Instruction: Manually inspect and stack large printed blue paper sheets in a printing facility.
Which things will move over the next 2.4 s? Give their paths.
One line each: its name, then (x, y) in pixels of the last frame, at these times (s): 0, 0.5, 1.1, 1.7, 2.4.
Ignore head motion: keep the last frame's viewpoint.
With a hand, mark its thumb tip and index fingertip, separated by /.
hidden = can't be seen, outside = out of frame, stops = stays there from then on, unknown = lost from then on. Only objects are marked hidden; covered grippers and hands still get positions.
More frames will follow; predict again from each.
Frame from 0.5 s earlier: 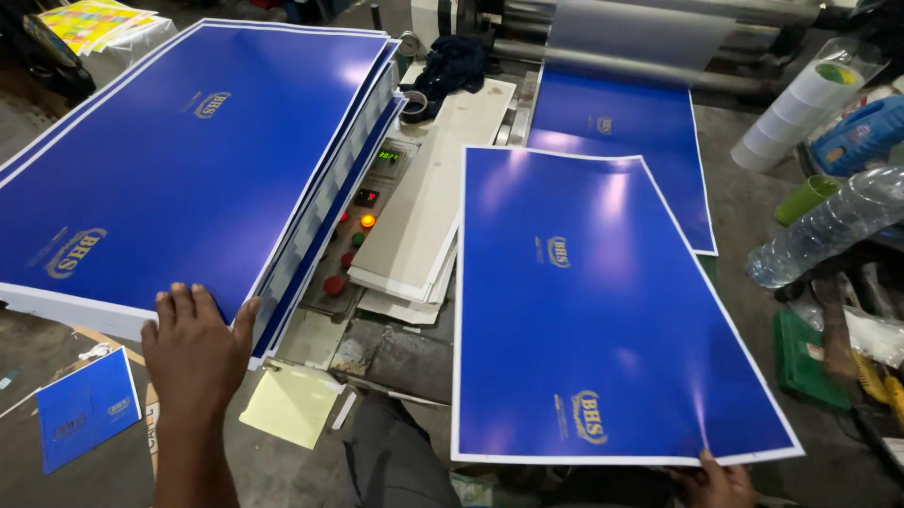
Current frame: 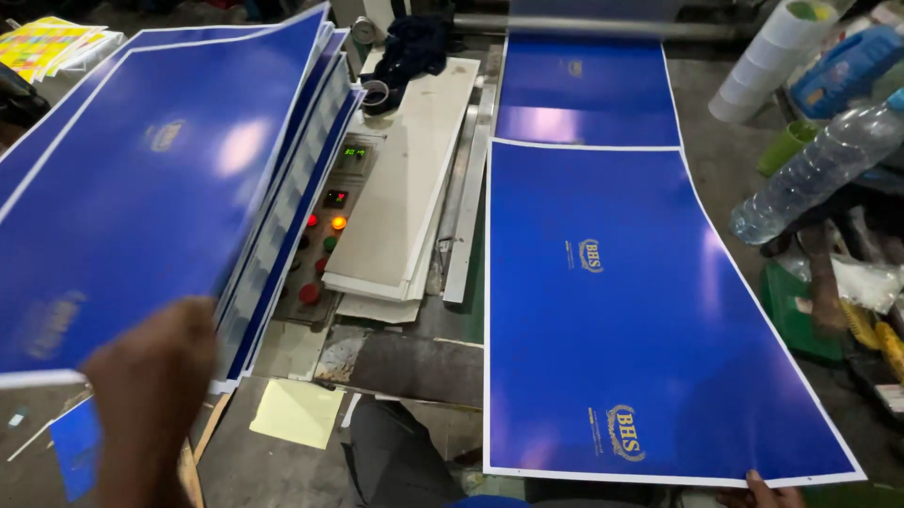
large blue printed sheet: hidden hidden (605, 235) (587, 174) (587, 174)
large blue printed sheet: (148, 198) (233, 238) (220, 261) (356, 287) (521, 296)
left hand: (199, 316)/(196, 329) (385, 332)/(377, 329) (396, 357)/(390, 341) (529, 397)/(524, 373) (179, 332)/(144, 328)

